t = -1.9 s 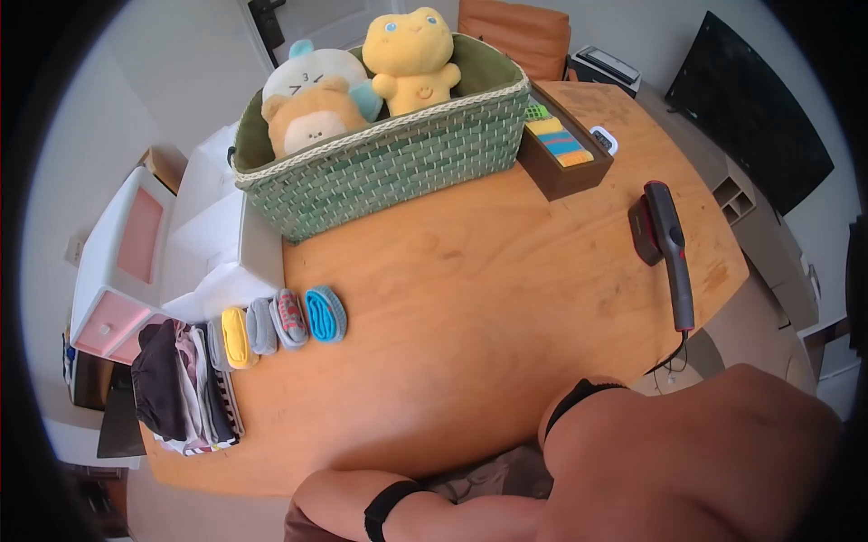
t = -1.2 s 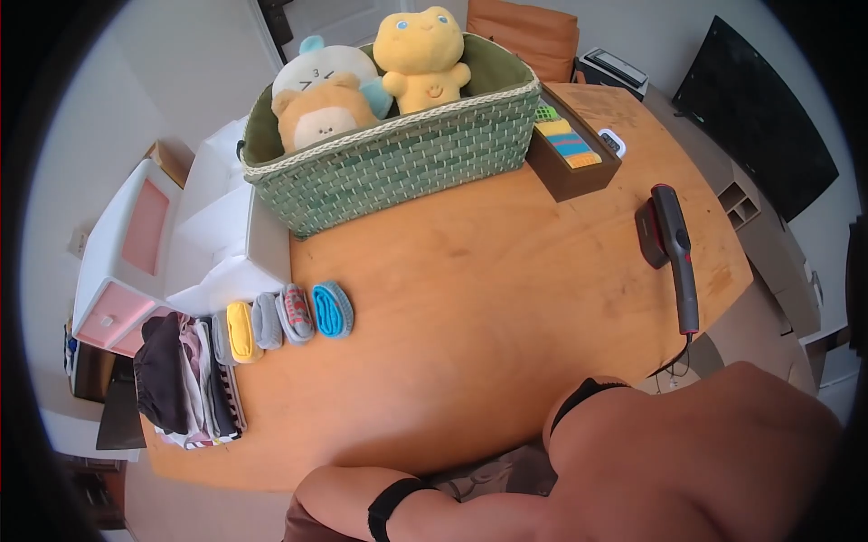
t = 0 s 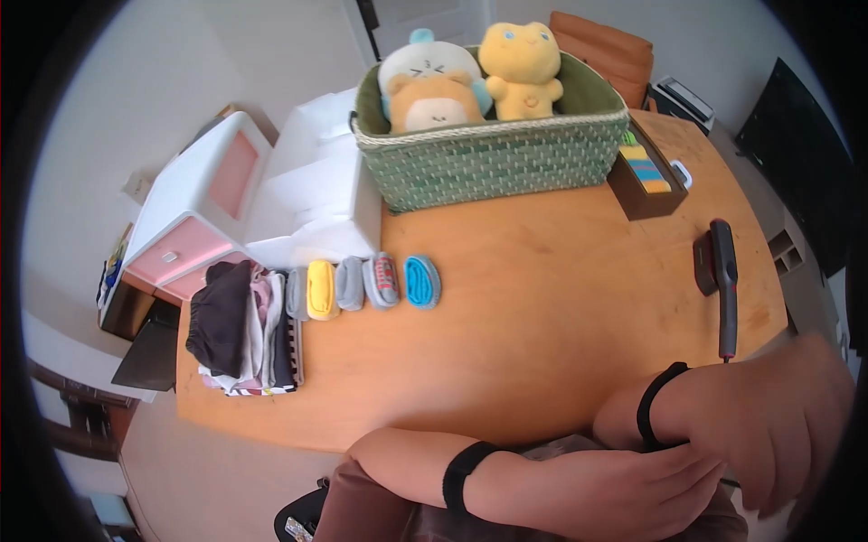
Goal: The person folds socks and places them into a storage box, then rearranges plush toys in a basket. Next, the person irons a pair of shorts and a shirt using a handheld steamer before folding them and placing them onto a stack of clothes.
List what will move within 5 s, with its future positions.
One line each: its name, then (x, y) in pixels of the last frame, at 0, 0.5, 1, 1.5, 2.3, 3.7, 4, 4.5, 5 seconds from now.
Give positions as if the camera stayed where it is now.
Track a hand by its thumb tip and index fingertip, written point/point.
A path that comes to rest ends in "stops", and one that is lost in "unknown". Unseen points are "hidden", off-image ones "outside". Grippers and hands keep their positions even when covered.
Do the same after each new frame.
bunch of folded blue and gray-red socks: (403, 280) (403, 280) (403, 280) (416, 283) (411, 281) (343, 210) stops
bunch of folded yellow and gray socks: (321, 289) (321, 289) (321, 289) (321, 289) (321, 289) (321, 289) (321, 289) (326, 277) (343, 298)
left hand: (671, 518)/(694, 494) (658, 505)/(683, 481) (494, 343)/(487, 288) (434, 323)/(446, 267) (437, 317)/(438, 269) (342, 184)/(327, 182) (284, 213)/(267, 218) (373, 299)/(334, 265) (382, 325)/(350, 287)

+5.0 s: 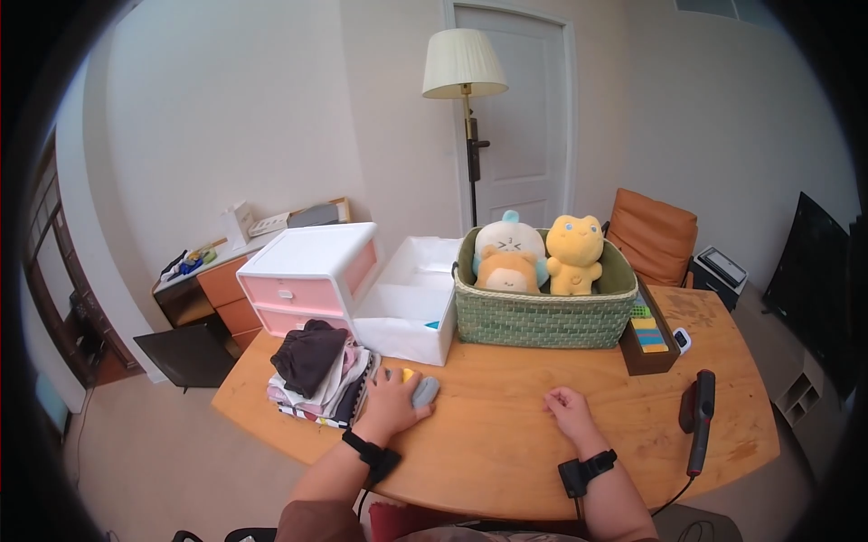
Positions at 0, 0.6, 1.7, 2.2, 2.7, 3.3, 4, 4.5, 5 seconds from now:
bunch of folded yellow and gray socks: (411, 381) (407, 390) (426, 315) (420, 316) stops
green woven basket: (542, 298) (542, 298) (542, 298) (542, 298) (544, 298) (549, 321) (543, 374) (537, 421) (534, 428)
white and blue round plush: (510, 243) (510, 243) (510, 243) (510, 243) (510, 243) (516, 269) (512, 316) (502, 359) (513, 370)
yellow frog plush: (574, 256) (574, 256) (574, 256) (574, 256) (574, 256) (585, 278) (594, 327) (597, 372) (583, 384)
orange hamster plush: (507, 274) (507, 274) (507, 274) (507, 274) (507, 274) (508, 309) (488, 375) (470, 425) (476, 434)
left hand: (431, 407)/(417, 376) (420, 414)/(415, 385) (437, 329)/(420, 310) (428, 315)/(426, 307) (549, 306)/(541, 295) (555, 345)/(538, 343) (531, 437)/(518, 428) (508, 512)/(496, 494) (548, 315)/(533, 300)
right hand: (545, 396)/(544, 399) (544, 398)/(543, 402) (544, 396)/(543, 399) (542, 395)/(540, 398) (541, 396)/(539, 398) (533, 405)/(532, 405) (553, 478)/(544, 463) (624, 251)/(624, 251) (571, 303)/(584, 303)

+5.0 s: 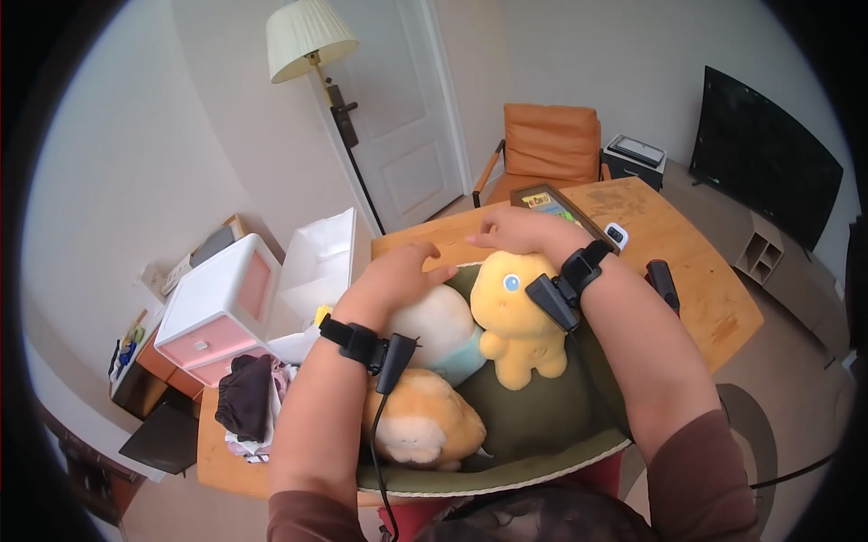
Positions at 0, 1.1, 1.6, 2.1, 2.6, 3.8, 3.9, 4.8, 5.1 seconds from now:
white and blue round plush: (437, 336) (439, 337) (440, 337) (435, 343) (435, 327) (438, 285) stops
yellow frog plush: (521, 322) (511, 337) (518, 345) (531, 389) (533, 378) (530, 385) stops
left hand: (450, 264)/(431, 253) (443, 355)/(449, 297) (440, 335)/(447, 296) (435, 338)/(438, 305) (452, 307)/(448, 270) (350, 223)/(377, 240) (356, 227)/(381, 244) (360, 234)/(383, 243) (356, 231)/(371, 238)
right hand: (474, 241)/(490, 234) (465, 315)/(489, 281) (503, 321)/(494, 289) (508, 348)/(501, 332) (512, 328)/(510, 327) (468, 243)/(453, 237) (468, 241)/(453, 234) (467, 245)/(465, 221) (469, 244)/(469, 217)

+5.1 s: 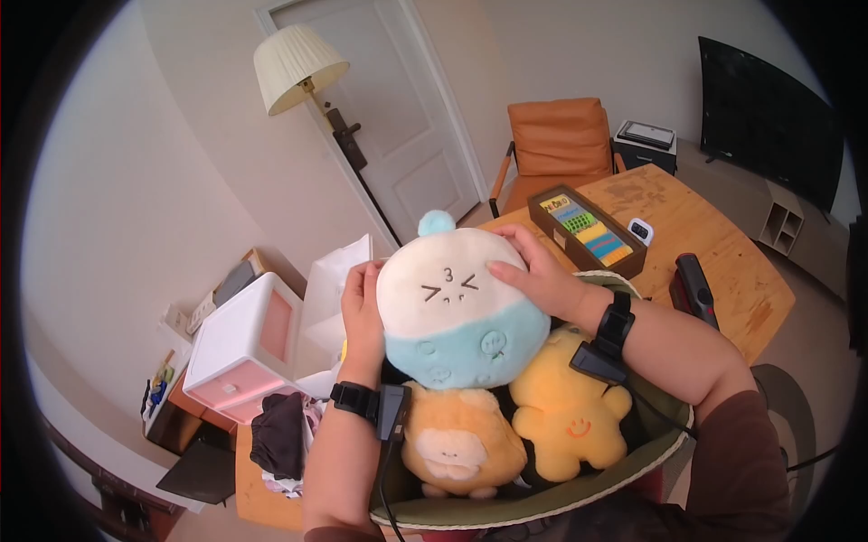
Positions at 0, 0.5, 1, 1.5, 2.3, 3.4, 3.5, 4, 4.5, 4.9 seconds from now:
white and blue round plush: (461, 312) (464, 294) (496, 206) (455, 306) (460, 264) (406, 364) (406, 362) (436, 358) stops
orange hamster plush: (458, 440) (458, 440) (471, 428) (462, 439) (474, 446) (488, 467) stops
left hand: (370, 266)/(386, 271) (510, 375)/(491, 359) (497, 394)/(486, 359) (491, 385)/(486, 359) (502, 390)/(478, 390) (490, 319)/(476, 293) (499, 325)/(487, 299) (530, 447)/(513, 436) (538, 478)/(523, 458) (548, 445)/(538, 420)
right hand: (489, 268)/(486, 237) (494, 249)/(494, 230) (542, 206)/(525, 203) (504, 236)/(491, 234) (522, 218)/(519, 209) (460, 361)/(439, 333) (464, 361)/(445, 331) (469, 354)/(459, 308) stops

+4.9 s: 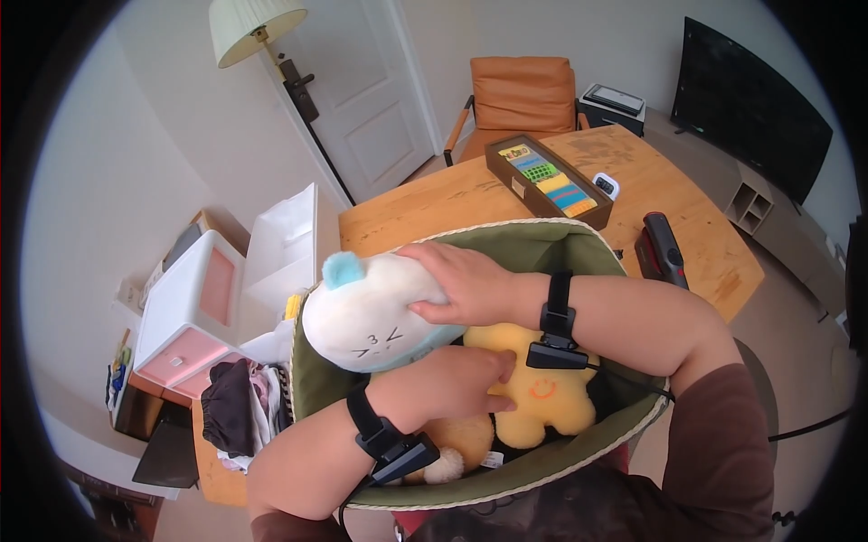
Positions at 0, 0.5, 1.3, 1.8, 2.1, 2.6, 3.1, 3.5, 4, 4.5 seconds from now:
white and blue round plush: (382, 313) (379, 315) (352, 312) (389, 312) (395, 313) (377, 319) (383, 314) stops
left hand: (510, 409)/(497, 381) (504, 402)/(495, 377) (479, 300)/(468, 289) (525, 373)/(516, 361) (516, 382)/(514, 361) (504, 400)/(509, 365) (506, 390)/(506, 366) stops
right hand: (416, 311)/(405, 255) (420, 311)/(400, 255) (422, 311)/(398, 257) (447, 296)/(416, 255) (454, 303)/(425, 266) (432, 301)/(405, 254) (420, 280)/(410, 256) stops

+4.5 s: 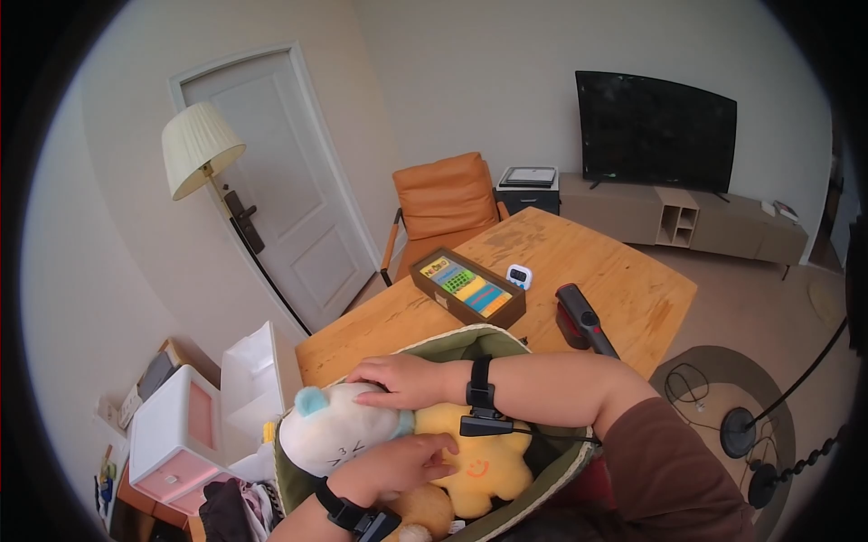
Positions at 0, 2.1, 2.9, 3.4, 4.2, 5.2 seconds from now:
left hand: (454, 472)/(451, 455) (454, 471)/(450, 455) (451, 470)/(450, 454) (455, 471)/(451, 454) (450, 474)/(446, 454) outside/(442, 529)
right hand: (361, 404)/(354, 386) (361, 404)/(355, 387) (363, 403)/(351, 384) (363, 401)/(352, 384) (360, 402)/(358, 387) (548, 508)/(476, 490)

